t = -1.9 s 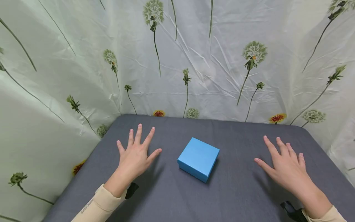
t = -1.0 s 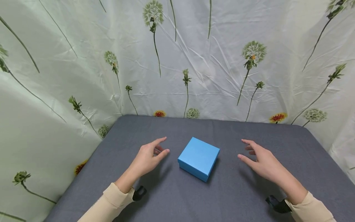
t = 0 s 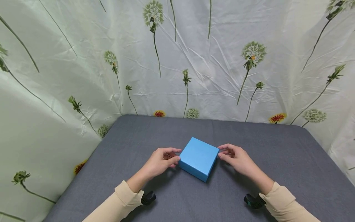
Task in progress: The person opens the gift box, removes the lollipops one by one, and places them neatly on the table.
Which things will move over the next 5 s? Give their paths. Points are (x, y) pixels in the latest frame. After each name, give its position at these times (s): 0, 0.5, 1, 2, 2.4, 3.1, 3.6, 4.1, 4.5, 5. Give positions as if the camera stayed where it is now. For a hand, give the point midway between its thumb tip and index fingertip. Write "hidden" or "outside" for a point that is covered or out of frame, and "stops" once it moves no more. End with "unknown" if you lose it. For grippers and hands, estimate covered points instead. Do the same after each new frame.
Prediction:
blue gift box lid: (199, 156) (199, 156) (199, 153) (190, 144) (181, 142) (166, 138) (157, 139) (149, 144) (144, 149) (142, 155)
left hand: (179, 156) (179, 159) (179, 158) (167, 148) (156, 146) (140, 139) (131, 138) (125, 141) (121, 144) (120, 149)
right hand: (217, 154) (217, 154) (217, 151) (210, 141) (203, 140) (188, 144) (179, 149) (171, 153) (165, 159) (160, 165)

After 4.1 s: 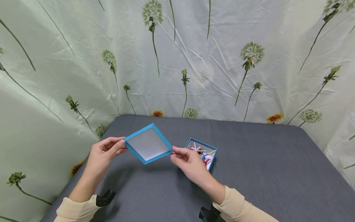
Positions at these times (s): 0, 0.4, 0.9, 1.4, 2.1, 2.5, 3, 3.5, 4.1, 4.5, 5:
blue gift box lid: (149, 144) (143, 149) (141, 155) (141, 160) stops
left hand: (123, 141) (120, 144) (118, 150) (120, 155) (121, 158) (121, 160) (120, 158) (125, 153) (149, 153) (166, 158) (174, 159)
right hand: (170, 153) (164, 159) (159, 165) (158, 168) (157, 169) (157, 169) (157, 169) (157, 170) (174, 162) (193, 149) (206, 143)

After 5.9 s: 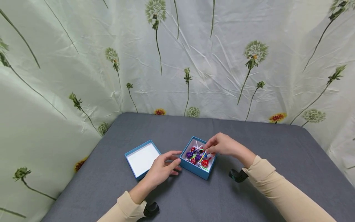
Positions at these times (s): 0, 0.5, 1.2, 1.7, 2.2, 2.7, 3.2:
purple lollipop with yellow stick: (200, 162) (200, 162) (200, 162) (200, 162) (199, 162) (200, 157) (203, 148)
right hand: (204, 152) (202, 154) (202, 156) (202, 156) (203, 153) (204, 148) (210, 140)

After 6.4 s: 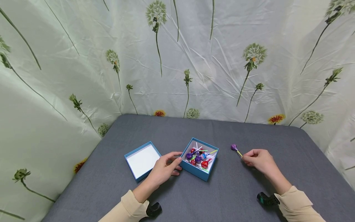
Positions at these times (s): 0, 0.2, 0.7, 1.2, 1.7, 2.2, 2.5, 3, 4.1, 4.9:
right hand: (243, 160) (241, 162) (237, 163) (237, 164) (237, 160) (235, 152) (232, 147) (222, 143) (205, 142) (203, 144)

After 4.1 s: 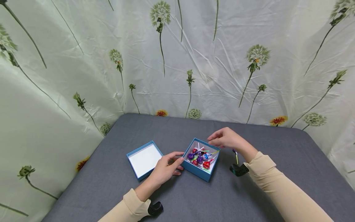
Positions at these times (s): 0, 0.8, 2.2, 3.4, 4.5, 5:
purple lollipop with white stick: (191, 156) (191, 156) (191, 156) (191, 157) (196, 149) (201, 145)
right hand: (207, 143) (205, 145) (202, 150) (199, 151) (203, 147) (211, 144)

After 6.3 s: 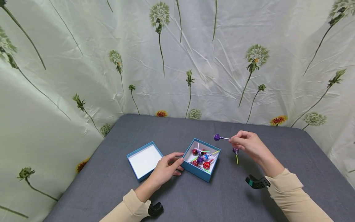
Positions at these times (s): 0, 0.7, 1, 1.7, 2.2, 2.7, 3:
purple lollipop with white stick: (220, 138) (232, 139) (238, 140) (244, 149) (244, 153) stops
right hand: (230, 140) (242, 142) (247, 145) (251, 156) (248, 165) stops

